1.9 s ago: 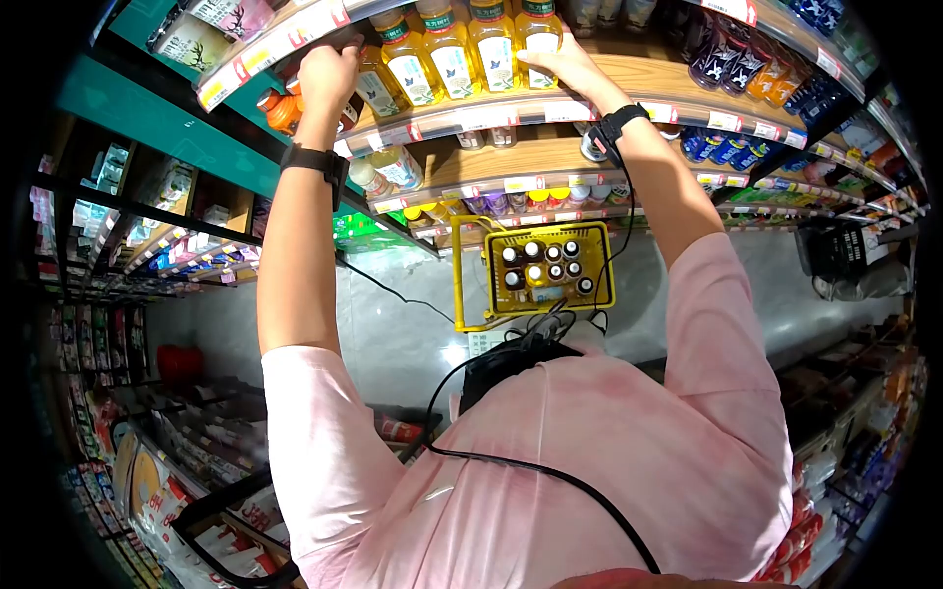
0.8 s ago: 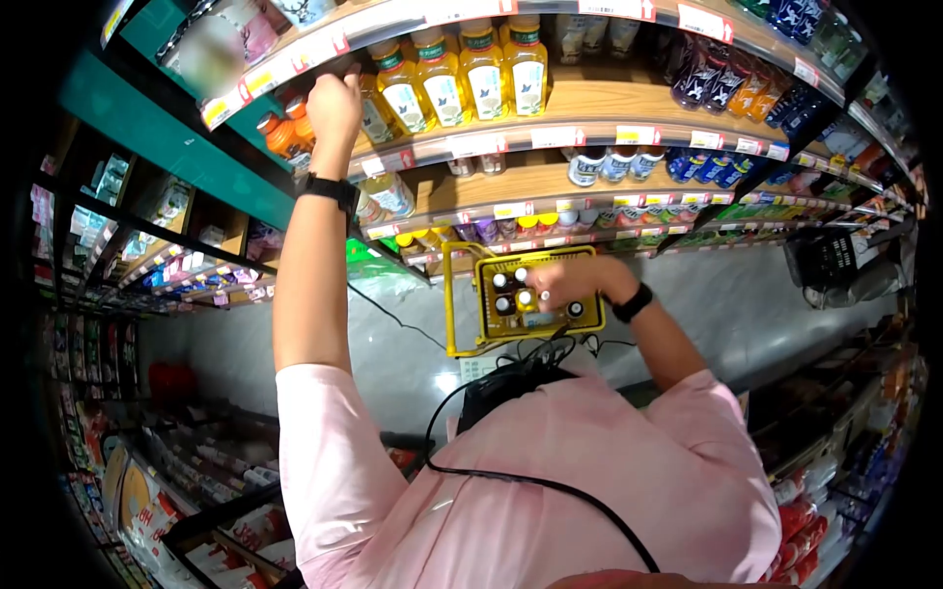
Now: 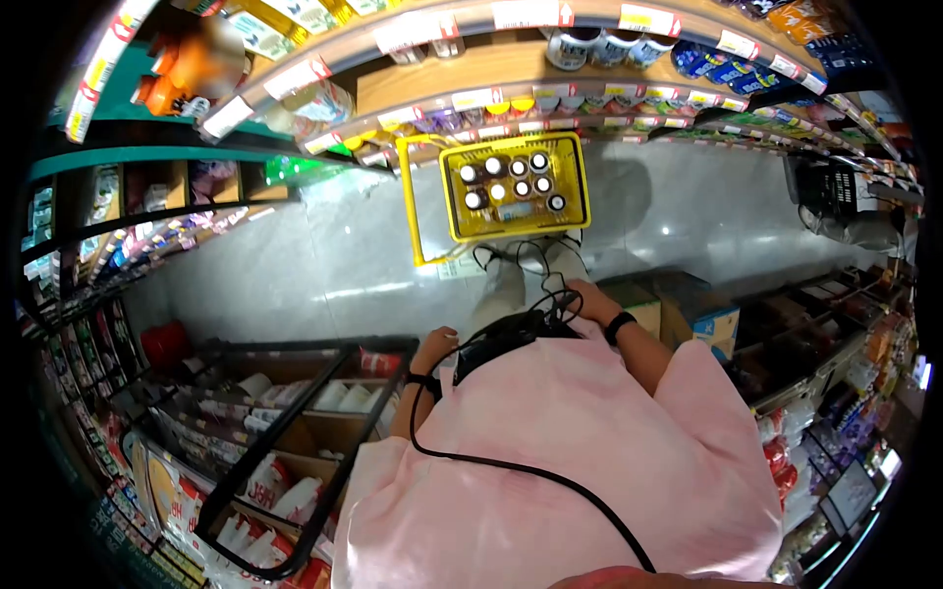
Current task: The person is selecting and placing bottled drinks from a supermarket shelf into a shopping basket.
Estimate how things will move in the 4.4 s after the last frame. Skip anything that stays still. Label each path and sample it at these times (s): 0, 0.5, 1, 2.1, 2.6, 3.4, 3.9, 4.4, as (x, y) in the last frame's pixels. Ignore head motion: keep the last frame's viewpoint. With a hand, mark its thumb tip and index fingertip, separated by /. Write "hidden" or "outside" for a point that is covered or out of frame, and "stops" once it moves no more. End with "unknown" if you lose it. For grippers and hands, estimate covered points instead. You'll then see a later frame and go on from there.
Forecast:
dark oolong tea bottle with white cap: (556, 203) (556, 203) (571, 218) (777, 87) (766, 109) (616, 244) (605, 239) (635, 222)
left hand: (457, 339)/(457, 334) (467, 335)/(468, 343) (457, 346)/(459, 350) (742, 4)/(723, 2) (742, 50)/(700, 16) (603, 230)/(584, 213) (583, 235)/(567, 213) (606, 199)/(590, 181)
right hand: (561, 302)/(565, 289) (571, 228)/(578, 221) (569, 202)/(576, 194) (789, 196)/(783, 77) (768, 210)/(780, 100) (648, 277)/(634, 225) (639, 265)/(627, 220) (646, 253)/(633, 214)

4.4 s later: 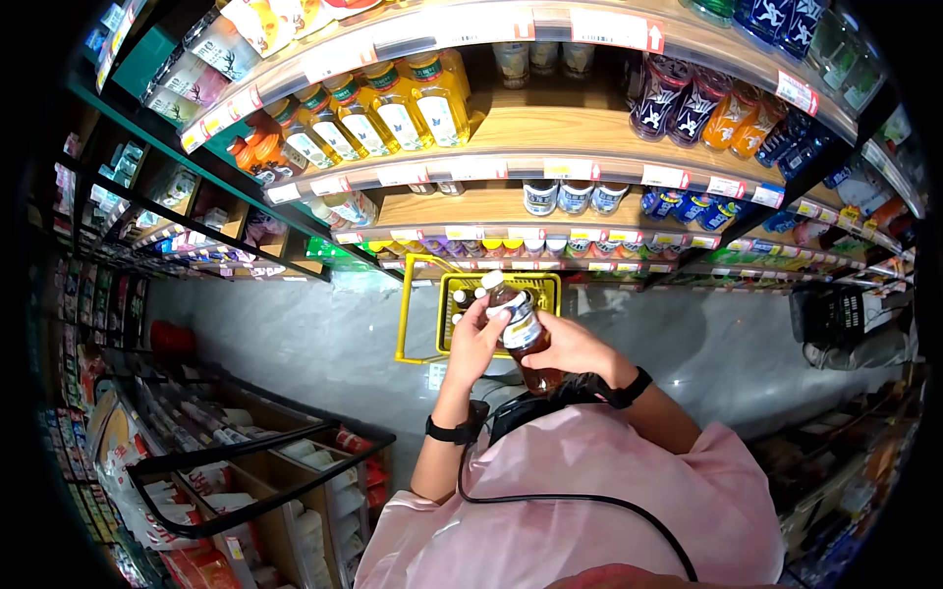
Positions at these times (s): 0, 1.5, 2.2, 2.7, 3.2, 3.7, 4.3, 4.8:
dark oolong tea bottle with white cap: (520, 328) (501, 110) hidden hidden hidden (525, 89) stops
dark oolong tea bottle with white cap: (521, 300) (521, 300) (521, 300) (519, 297) (507, 281) (552, 251) (513, 302) (523, 337)
left hand: (502, 309)/(501, 296) (482, 404)/(483, 410) (479, 382)/(484, 390) (457, 431)/(458, 438) (438, 327)/(428, 307) (571, 275)/(557, 242) (531, 310)/(521, 291) (537, 349)/(536, 317)
right hand: (529, 356)/(530, 325) (511, 115)/(522, 99) (592, 379)/(593, 377) (516, 300)/(515, 288) (507, 274)/(518, 266) (566, 210)/(561, 213) (692, 261)/(686, 259) (734, 290)/(728, 283)

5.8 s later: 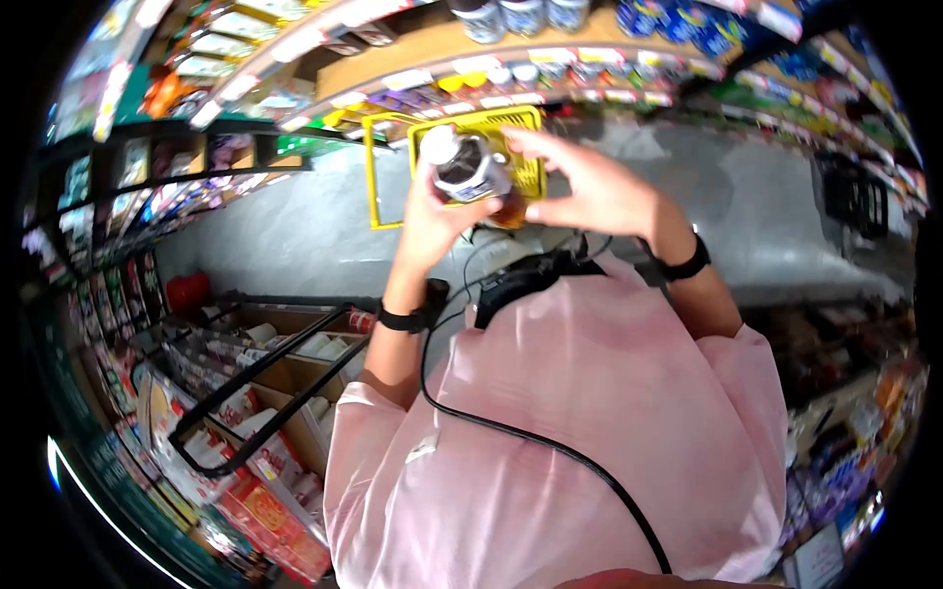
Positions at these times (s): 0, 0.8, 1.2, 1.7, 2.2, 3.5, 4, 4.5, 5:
dark oolong tea bottle with white cap: (471, 177) outside outside outside hidden outside stops
light tea bottle with blue-white label: (501, 161) (501, 161) (501, 161) (501, 161) (501, 161) (492, 160) (466, 40) outside outside
left hand: (498, 198)/(466, 144) (438, 231)/(442, 249) (447, 266)/(449, 281) (441, 256)/(446, 268) (457, 261)/(462, 269) (487, 159)/(492, 151) (346, 110)/(329, 69) (439, 253)/(444, 268) (449, 282)/(456, 290)
right hand: (538, 194)/(519, 121) outside outside outside outside (574, 170)/(575, 147) (464, 57)/outside outside outside

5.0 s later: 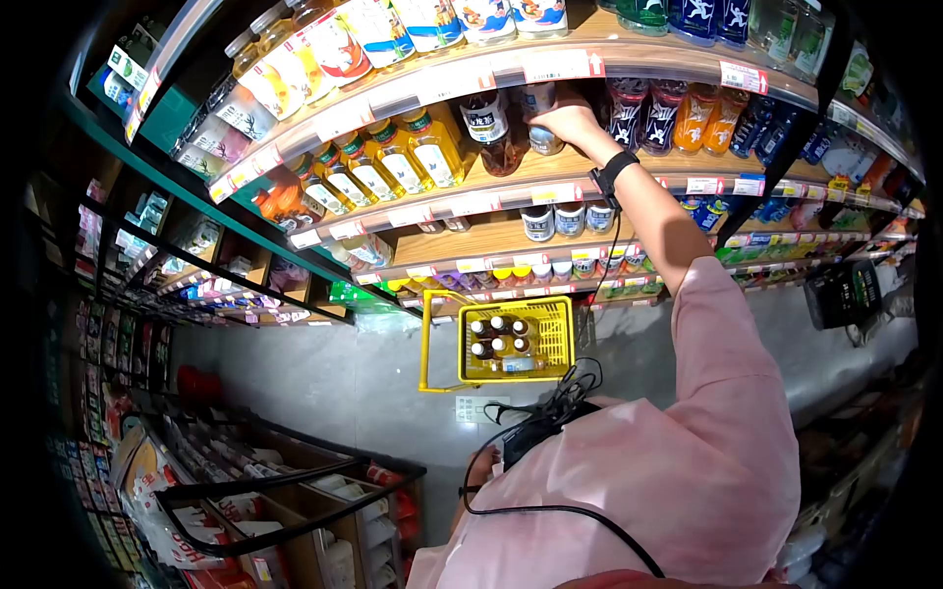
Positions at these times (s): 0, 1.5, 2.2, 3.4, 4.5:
light tea bottle with blue-white label: (542, 119) hidden hidden hidden (525, 109)
light tea bottle with blue-white label: (520, 346) (520, 346) (520, 346) (535, 353) (582, 232)

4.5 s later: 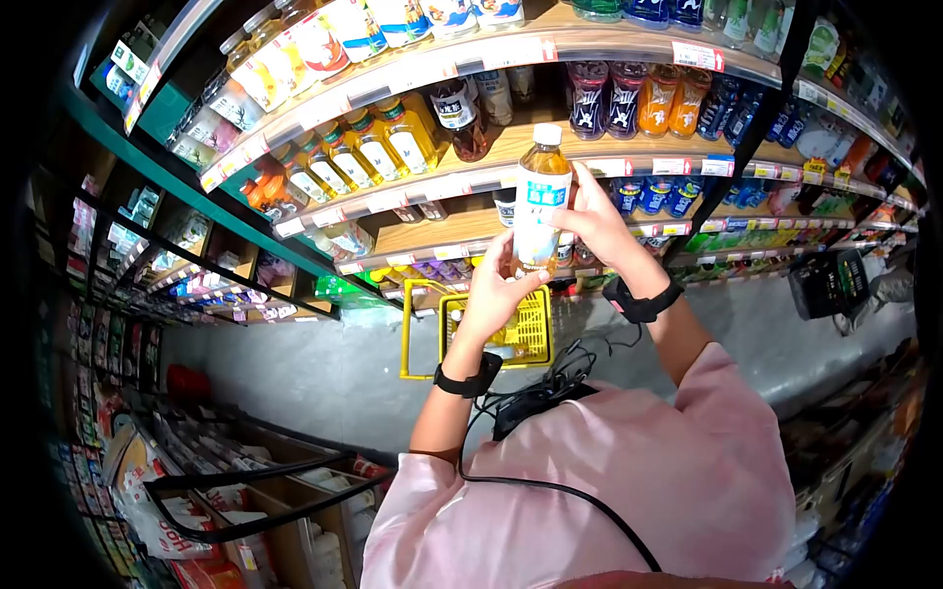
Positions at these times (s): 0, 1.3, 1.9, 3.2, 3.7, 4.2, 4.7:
light tea bottle with blue-white label: (541, 203) (526, 96) (524, 91) hidden (526, 95) stops
light tea bottle with blue-white label: (499, 313) (499, 313) (499, 313) (496, 318) (497, 287) (478, 185) (517, 174)
left hand: (547, 275)/(527, 225) (476, 411)/(476, 426) (480, 413)/(478, 421) (499, 314)/(501, 312) (498, 287)/(498, 279) (444, 126)/(452, 124) (524, 209)/(511, 180)
right hand: (540, 216)/(539, 173) (515, 81)/(535, 51) (511, 81)/(535, 56) (616, 426)/(618, 426) (599, 328)/(604, 314) (507, 233)/(509, 176) (535, 205)/(533, 176)

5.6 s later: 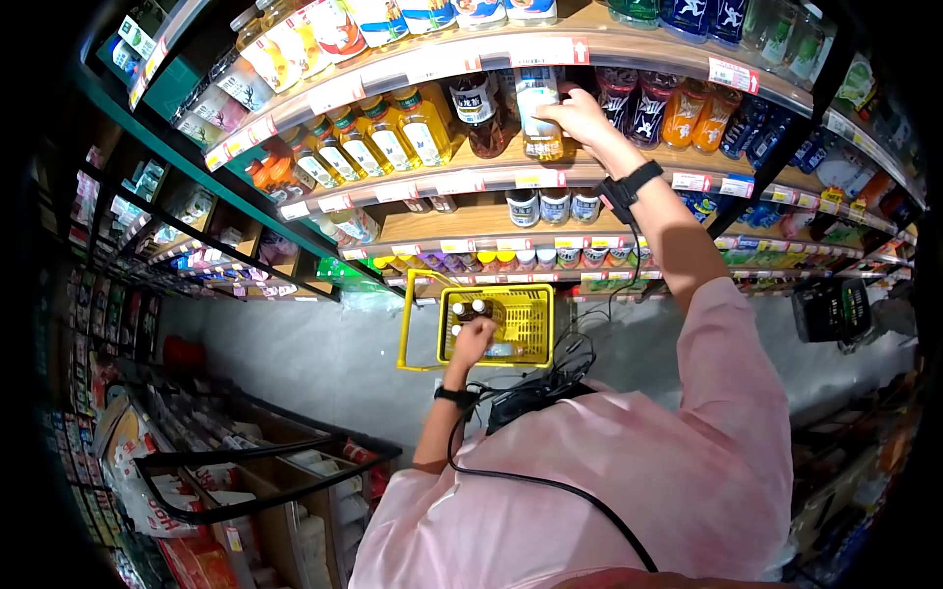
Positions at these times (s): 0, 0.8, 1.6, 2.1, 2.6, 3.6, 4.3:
light tea bottle with blue-white label: (539, 113) (516, 106) stops
light tea bottle with blue-white label: (501, 349) (501, 349) (501, 349) (501, 349) (494, 340) (466, 305) (536, 197)
left hand: (492, 320)/(494, 329) (467, 390)/(471, 395) (469, 418)/(470, 420) (469, 363)/(467, 360) (475, 340)/(475, 340) (466, 317)/(466, 308) (517, 141)/(509, 133)
right hand: (533, 105)/(537, 97) (508, 116)/(535, 92) (542, 282)/(540, 255) (594, 417)/(598, 412) (608, 430)/(608, 442) (604, 369)/(604, 366) (538, 226)/(540, 191)

